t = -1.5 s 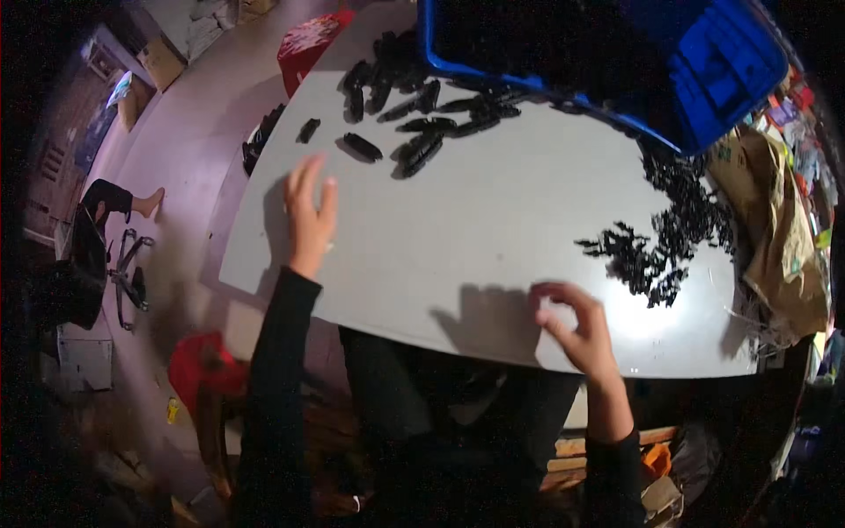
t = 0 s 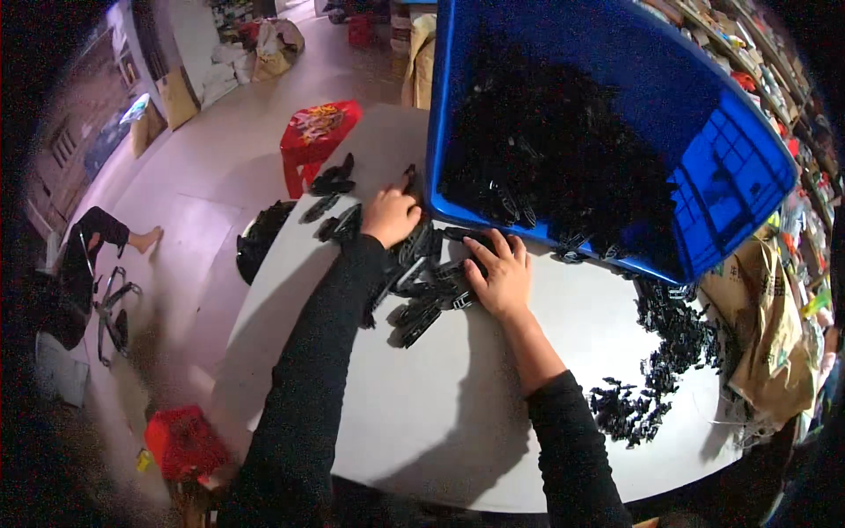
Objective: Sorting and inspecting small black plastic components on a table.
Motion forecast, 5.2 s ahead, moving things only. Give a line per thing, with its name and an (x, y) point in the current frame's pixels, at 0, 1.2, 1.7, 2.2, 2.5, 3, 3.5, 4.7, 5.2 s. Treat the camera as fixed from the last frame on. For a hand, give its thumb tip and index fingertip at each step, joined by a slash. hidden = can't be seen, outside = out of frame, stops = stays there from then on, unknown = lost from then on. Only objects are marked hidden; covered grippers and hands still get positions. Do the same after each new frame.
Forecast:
pile of long black plastic shells: (425, 271) (459, 389) (459, 378) (470, 372) (493, 394) (468, 375) stops
pile of small black plastic clips: (626, 412) (626, 412) (626, 412) (626, 412) (611, 407) (589, 427) stops
long black plastic shell: hidden hidden hidden hidden hidden hidden (480, 465) (503, 502) (517, 521)
left hand: (413, 212)/(415, 199) (334, 169)/(335, 156) (403, 252)/(412, 241) (471, 321)/(476, 294) (493, 382)/(500, 345) (474, 470)/(486, 456) (466, 475)/(476, 466) (498, 519)/(504, 487) outside/(515, 502)
right hand: (469, 264)/(471, 240) (521, 386)/(524, 352) (525, 371)/(529, 343) (560, 394)/(574, 366) (611, 410)/(624, 385) (650, 433)/(649, 420) (579, 442)/(589, 447) outside/(520, 523) outside/(518, 519)

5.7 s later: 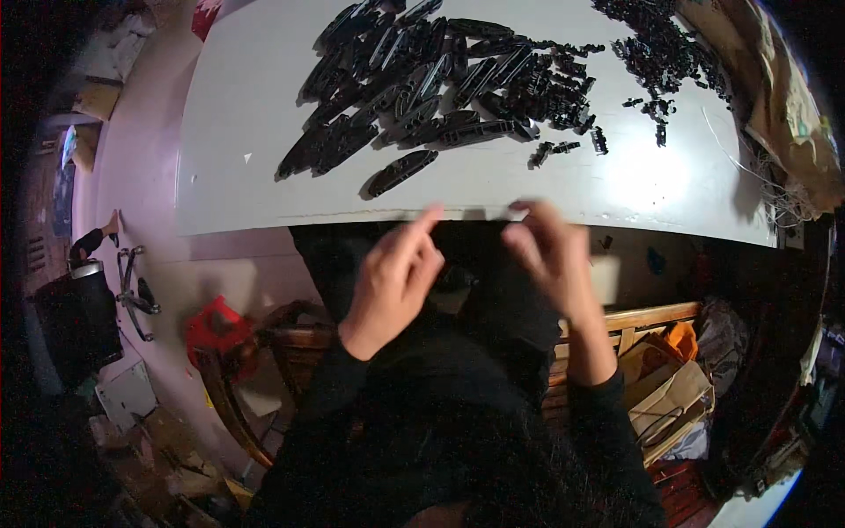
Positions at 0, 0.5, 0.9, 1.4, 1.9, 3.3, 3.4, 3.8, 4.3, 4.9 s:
long black plastic shell: (401, 173) (393, 202) (433, 213) (459, 231) (481, 261) hidden hidden hidden hidden hidden
long black plastic shell: (478, 131) (478, 131) (478, 131) (478, 131) (478, 131) (510, 215) (517, 226) (500, 263) hidden hidden
long black plastic shell: hidden hidden hidden hidden (444, 129) (444, 129) (444, 129) (444, 129) (435, 176) (477, 194)
small black plastic clip: (541, 154) (515, 177) (443, 231) hidden hidden hidden hidden hidden hidden hidden
small black plastic clip: hidden hidden hidden hidden (603, 143) (603, 143) (603, 143) (603, 143) (598, 138) (488, 215)
left hand: (437, 255)/(440, 204) (397, 209)/(384, 186) (435, 244)/(419, 179) (460, 261)/(439, 191) (465, 283)/(478, 223) (495, 245)/(500, 181) (499, 253)/(506, 190) (465, 218)/(467, 173) (443, 185)/(422, 163) (473, 223)/(464, 163)
right hand: (512, 233)/(514, 215) (519, 188)/(522, 182) (441, 244)/(448, 243) (462, 248)/(474, 245) (463, 273)/(471, 258) (509, 224)/(514, 212) (512, 221)/(520, 218) (475, 283)/(492, 259) (595, 141)/(605, 144) (479, 218)/(485, 215)

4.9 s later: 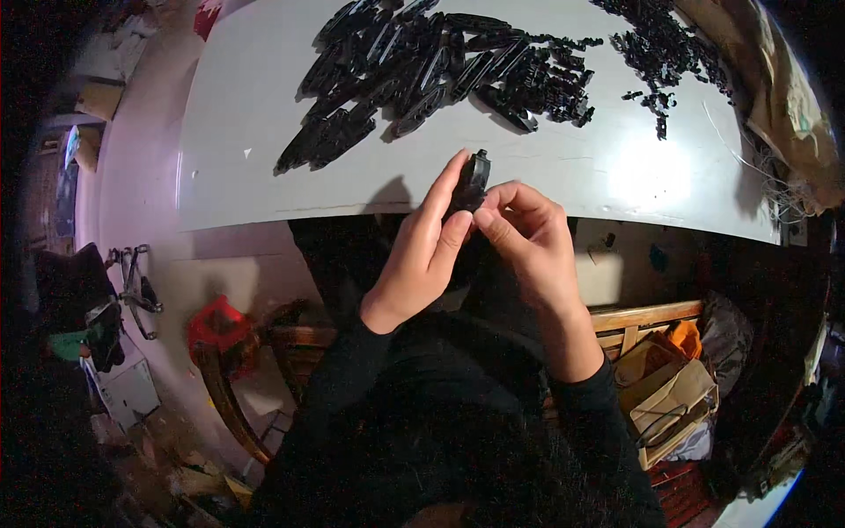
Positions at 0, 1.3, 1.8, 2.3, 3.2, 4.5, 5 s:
long black plastic shell: (420, 111) (459, 158) (481, 172) (492, 219) hidden hidden hidden
long black plastic shell: hidden (342, 145) (342, 145) (342, 145) (342, 145) (362, 163) (406, 179)
small black plastic clip: hidden (532, 195) (487, 207) hidden hidden hidden hidden
small black plastic clip: hidden hidden hidden hidden hidden (581, 106) (495, 193)
left hand: (469, 214)/(460, 154) (456, 175)/(460, 145) (479, 204)/(466, 142) (489, 246)/(486, 176) (482, 250)/(465, 178) (363, 168)/(340, 174) (409, 187)/(400, 164)
right hand: (475, 209)/(482, 206) (540, 196)/(542, 195) (492, 220)/(490, 213) (486, 227)/(492, 204) (485, 235)/(496, 206) (579, 101)/(592, 110) (502, 192)/(503, 189)

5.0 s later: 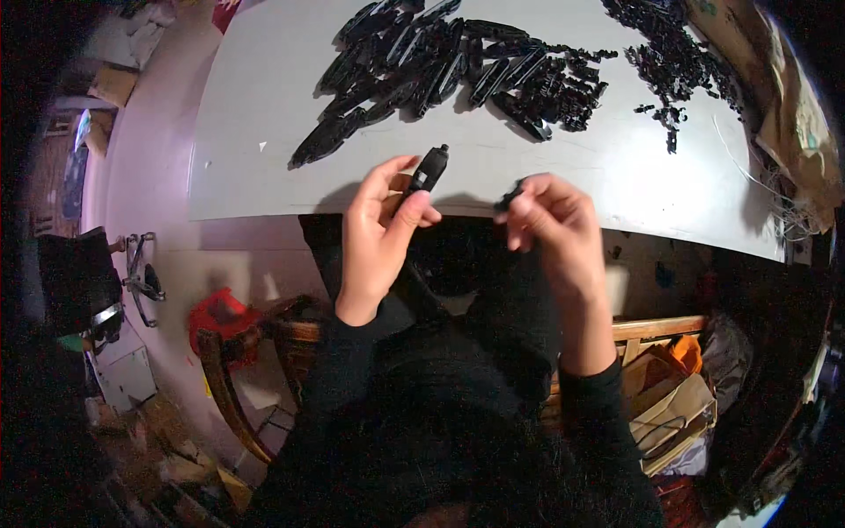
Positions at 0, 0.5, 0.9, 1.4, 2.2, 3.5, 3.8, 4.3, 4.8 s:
long black plastic shell: (424, 178) (470, 193) (485, 234) hidden hidden hidden hidden hidden hidden
long black plastic shell: (338, 133) (338, 133) (338, 133) (343, 141) (432, 172) (522, 200) (526, 208) (599, 144) (615, 192)
long black plastic shell: (523, 116) (523, 116) (523, 116) (523, 116) (523, 116) (523, 116) (523, 116) (527, 120) (511, 165)
small black plastic clip: (510, 198) (483, 213) hidden hidden hidden hidden hidden hidden hidden
small black plastic clip: hidden hidden hidden hidden hidden hidden hidden (572, 128) (576, 171)
left hand: (426, 187)/(417, 164) (472, 225)/(457, 155) (461, 246)/(471, 191) (351, 150)/(339, 131) (432, 184)/(430, 154) (518, 236)/(515, 166) (516, 236)/(518, 168) (513, 132)/(518, 97) (508, 186)/(510, 144)
right hand: (516, 197)/(517, 195) (480, 222)/(481, 220) (477, 248)/(482, 237) (595, 118)/(600, 115) (597, 114)/(589, 120) (524, 227)/(520, 225) (530, 213)/(540, 209) (582, 140)/(584, 121) (582, 176)/(584, 179)

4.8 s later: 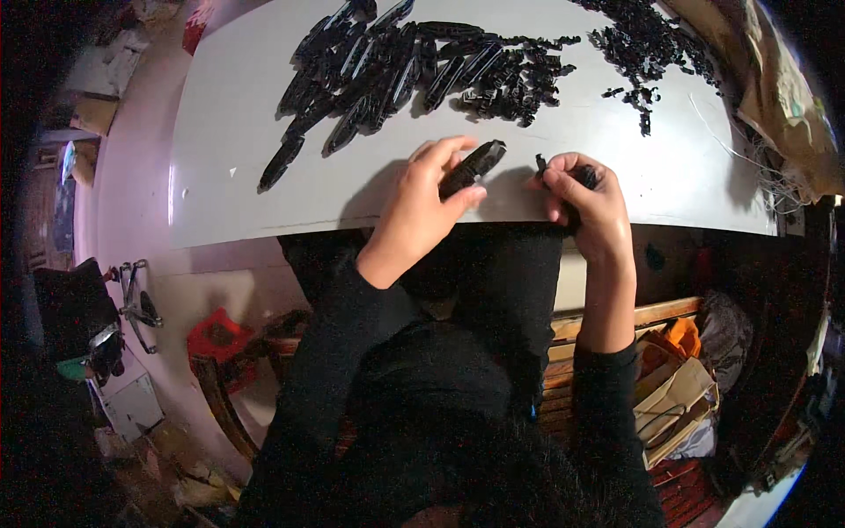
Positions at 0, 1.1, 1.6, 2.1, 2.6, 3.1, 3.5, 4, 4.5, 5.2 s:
long black plastic shell: (473, 168) (448, 250) hidden hidden hidden hidden hidden hidden hidden hidden
long black plastic shell: (444, 82) (444, 82) (444, 88) (457, 153) (472, 168) (481, 187) (473, 191) (528, 192) (548, 145) hidden
long black plastic shell: (281, 162) (281, 162) (281, 162) (281, 162) (281, 162) (281, 162) (281, 162) (281, 162) (315, 160) (455, 204)
small black plastic clip: hidden hidden (533, 124) (524, 164) (478, 196) hidden hidden hidden hidden hidden
left hand: (472, 188)/(471, 145) (447, 253)/(470, 199) (447, 113)/(436, 93) (447, 154)/(463, 137) (465, 186)/(473, 142) (484, 218)/(474, 152) (479, 223)/(469, 156) (407, 200)/(401, 148) (316, 173)/(319, 158) (448, 226)/(445, 165)
right hand: (548, 170)/(551, 174) (468, 259)/(467, 246) (534, 133)/(542, 129) (531, 168)/(531, 169) (485, 209)/(484, 201) (484, 202)/(493, 211) (482, 208)/(490, 215) (527, 197)/(527, 186) (544, 139)/(535, 125) (449, 207)/(460, 207)

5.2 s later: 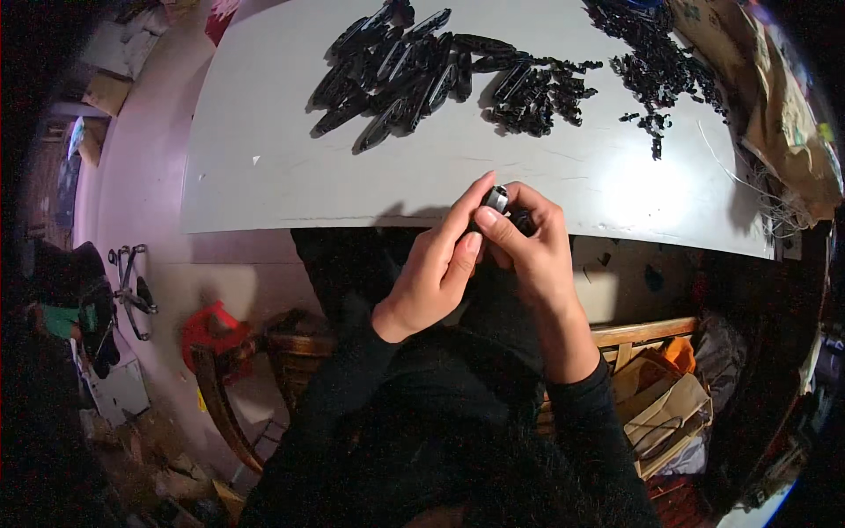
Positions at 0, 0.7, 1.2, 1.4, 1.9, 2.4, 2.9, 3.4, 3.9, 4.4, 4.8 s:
long black plastic shell: (491, 209) (584, 178) (532, 249) (521, 258) hidden hidden hidden hidden hidden hidden hidden
long black plastic shell: (380, 127) (381, 145) (459, 168) (475, 179) hidden hidden hidden hidden hidden hidden hidden
long black plastic shell: hidden hidden (425, 100) (425, 100) (425, 100) (406, 105) (433, 156) (476, 169) (604, 135) (594, 177) (552, 210)
long black plastic shell: hidden hidden (452, 87) (452, 87) (452, 87) (452, 87) (452, 87) (452, 87) (453, 80) (445, 125) (477, 161)
small black plastic clip: hidden (560, 126) (488, 202) (485, 196) hidden hidden hidden hidden hidden hidden hidden
small black plastic clip: hidden hidden hidden hidden hidden (544, 137) (537, 167) (483, 195) hidden hidden hidden
small black plastic clip: hidden hidden hidden hidden hidden hidden hidden hidden hidden (560, 152) (505, 195)
left hand: (478, 230)/(479, 172) (388, 153)/(374, 122) (448, 183)/(450, 150) (476, 205)/(463, 145) (446, 239)/(469, 194) (408, 121)/(402, 109) (420, 154)/(437, 142) (476, 200)/(468, 143) (460, 122)/(468, 87) (448, 134)/(442, 114) (462, 166)/(478, 147)
right hand: (481, 211)/(490, 212) (563, 127)/(564, 131) (495, 206)/(495, 204) (481, 207)/(485, 207) (468, 253)/(468, 238) (553, 138)/(555, 133) (543, 176)/(544, 171) (483, 189)/(486, 189) (585, 136)/(588, 123) (565, 160)/(568, 159) (511, 199)/(515, 201)

